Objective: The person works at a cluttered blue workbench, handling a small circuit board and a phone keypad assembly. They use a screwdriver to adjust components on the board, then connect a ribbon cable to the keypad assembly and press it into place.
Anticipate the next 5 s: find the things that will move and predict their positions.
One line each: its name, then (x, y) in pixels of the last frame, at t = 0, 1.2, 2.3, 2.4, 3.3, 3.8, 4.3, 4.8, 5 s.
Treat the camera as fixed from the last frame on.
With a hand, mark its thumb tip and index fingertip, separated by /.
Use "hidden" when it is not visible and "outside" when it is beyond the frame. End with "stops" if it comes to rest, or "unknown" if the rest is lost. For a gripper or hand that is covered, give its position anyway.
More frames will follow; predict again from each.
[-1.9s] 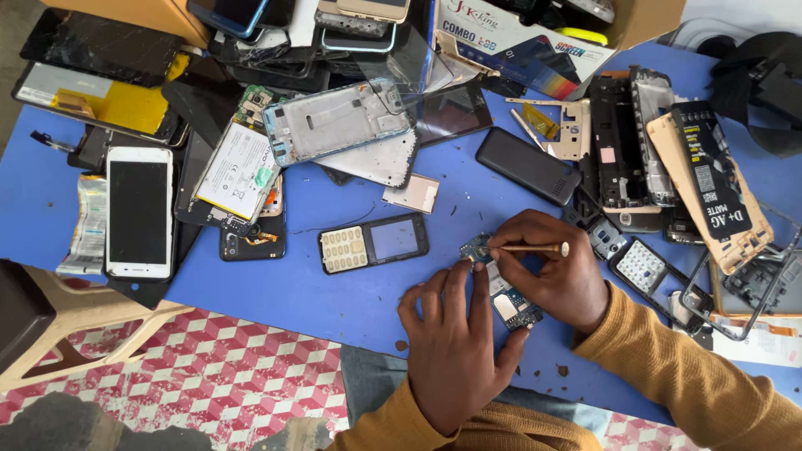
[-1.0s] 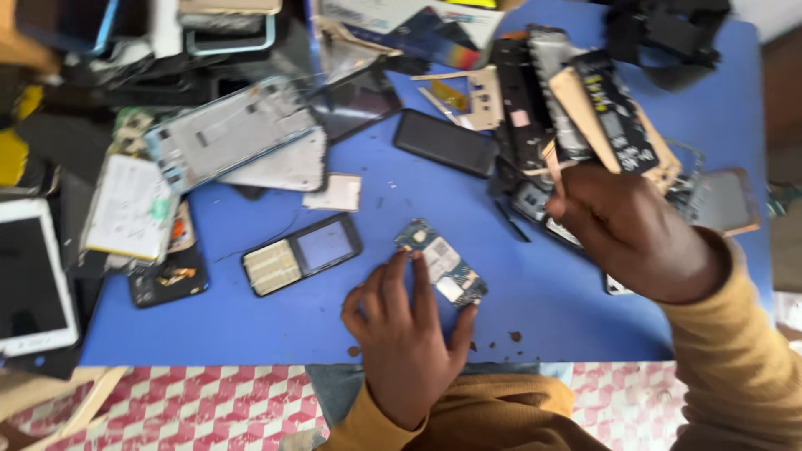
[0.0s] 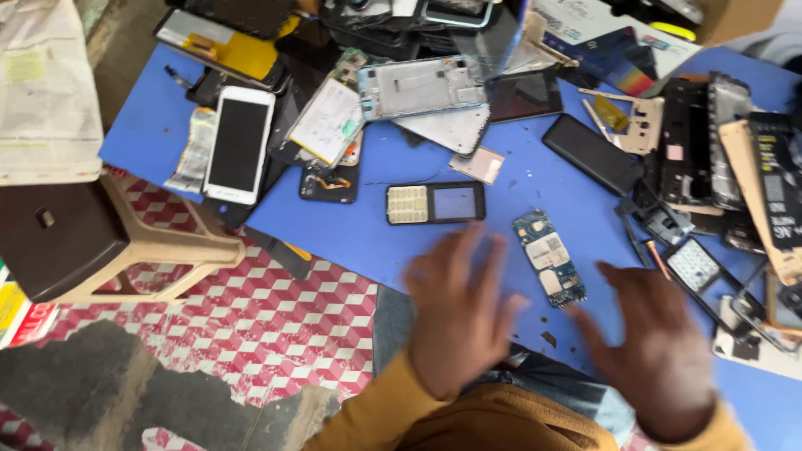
small blue circuit board: (549, 258) (526, 296) (528, 291) (526, 292) (529, 290) (527, 293) (518, 291) (531, 290) (538, 291)
phone front shell with cream keypad: (435, 203) (435, 203) (435, 203) (435, 203) (435, 203) (446, 182) (446, 118) (426, 169) (428, 168)
black phone frame with white keypad: (708, 282) (708, 282) (766, 243) (774, 237) (712, 247) stops
black and tan screen protector package: (771, 188) (771, 188) (801, 182) outside outside stops
left hand: (523, 300)/(494, 241) (475, 266)/(495, 262) (480, 261)/(493, 257) (477, 261)/(492, 257) (479, 260)/(496, 256) (488, 260)/(495, 260) (478, 262)/(488, 260) (488, 263)/(499, 259) (492, 260)/(501, 258)
right hand: (568, 300)/(602, 263) (571, 362)/(582, 354) outside outside (665, 342)/(673, 329) (499, 217)/(485, 170) (498, 166)/(498, 93) (466, 209)/(465, 160) (550, 159)/(557, 118)

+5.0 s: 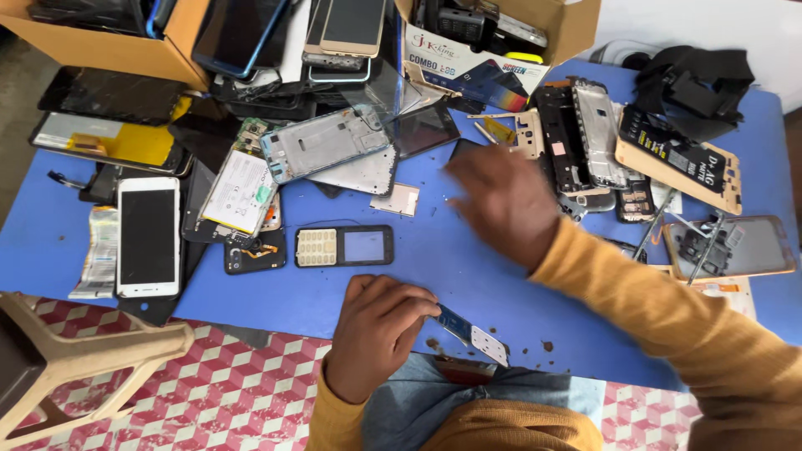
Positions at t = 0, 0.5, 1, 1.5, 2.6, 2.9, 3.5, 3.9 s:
small blue circuit board: (471, 335) (470, 332) (474, 331) (480, 331) (472, 227) (476, 228) (468, 235) (466, 236)
black phone back cover: (466, 155) (579, 91) (572, 125) (567, 130) stops
left hand: (425, 313)/(432, 311) (424, 306)/(434, 307) (427, 305)/(436, 306) (435, 308)/(443, 301) (461, 218)/(465, 172) (471, 226)/(471, 173) (463, 234)/(451, 202) (468, 239)/(451, 191)
right hand: (455, 207)/(449, 172) (586, 138)/(598, 86) (559, 166)/(568, 150) (534, 166)/(533, 157) (498, 213)/(494, 207) (493, 209)/(493, 199) (493, 221)/(493, 209) (488, 219)/(488, 205)

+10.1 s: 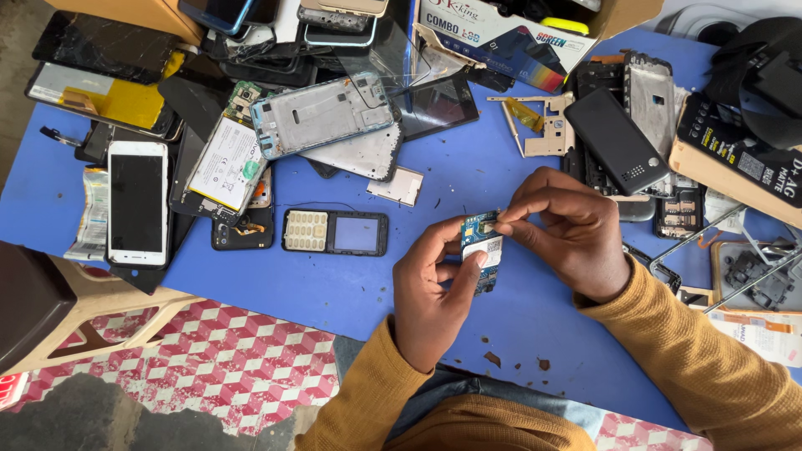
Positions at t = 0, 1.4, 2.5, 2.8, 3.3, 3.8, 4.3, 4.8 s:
small blue circuit board: (480, 252) (496, 279) (531, 259) (526, 260) (479, 268) (500, 279) (491, 267) (499, 262)
copper-colored screwdriver: hidden hidden (631, 314) (575, 313) (575, 326) (497, 267) (471, 257) (482, 247)
thin metal phone rim: (724, 259) (684, 301) (722, 258) stops
left hand: (484, 254)/(477, 219) (486, 271)/(499, 231) (519, 294)/(520, 277) (503, 290)/(527, 262) (475, 300)/(485, 284) (497, 289)/(511, 261) (478, 257)/(491, 248) (487, 249)/(493, 239)
right hand: (502, 232)/(503, 219) (709, 263)/(716, 235) (642, 338)/(653, 335) (621, 355)/(628, 346) (596, 356)/(596, 329) (528, 290)/(528, 272) (527, 262)/(517, 244) (540, 255)/(519, 241)

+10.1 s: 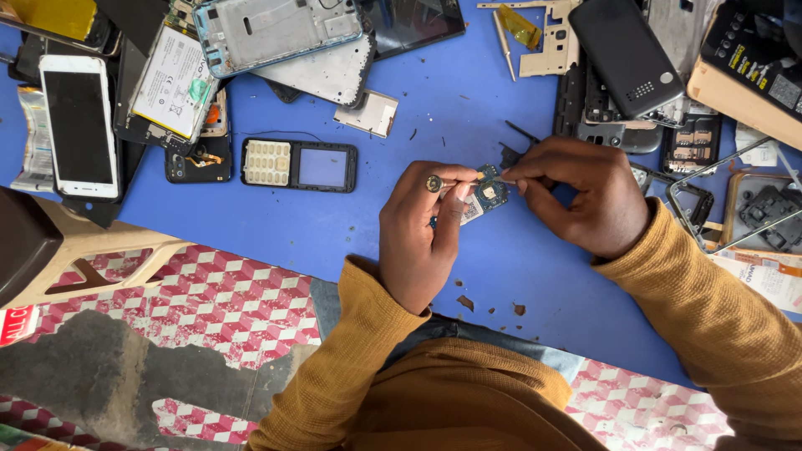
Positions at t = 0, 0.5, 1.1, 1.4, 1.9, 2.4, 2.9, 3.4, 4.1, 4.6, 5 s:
small blue circuit board: (475, 198) (470, 199) (464, 188) (458, 190) (475, 193) (474, 193) (477, 187) stops
copper-colored screwdriver: (456, 183) (451, 196) (498, 207) (497, 206) (498, 192) (538, 165) (537, 149) stops
left hand: (463, 184)/(472, 174) (467, 188)/(471, 177) (492, 212)/(486, 194) (478, 215)/(479, 197) (462, 218)/(469, 185) (460, 213)/(465, 179) (477, 205)/(466, 181) (480, 205)/(472, 171) (484, 203)/(474, 158) stops
right hand: (524, 185)/(510, 175) (523, 188)/(508, 178) (524, 173)/(517, 165) (529, 168)/(524, 163) (516, 190)/(518, 153) (536, 171)/(534, 132) (512, 180)/(519, 171) (519, 184)/(518, 171) (524, 186)/(517, 171) (526, 191)/(511, 176) (524, 191)/(507, 178)

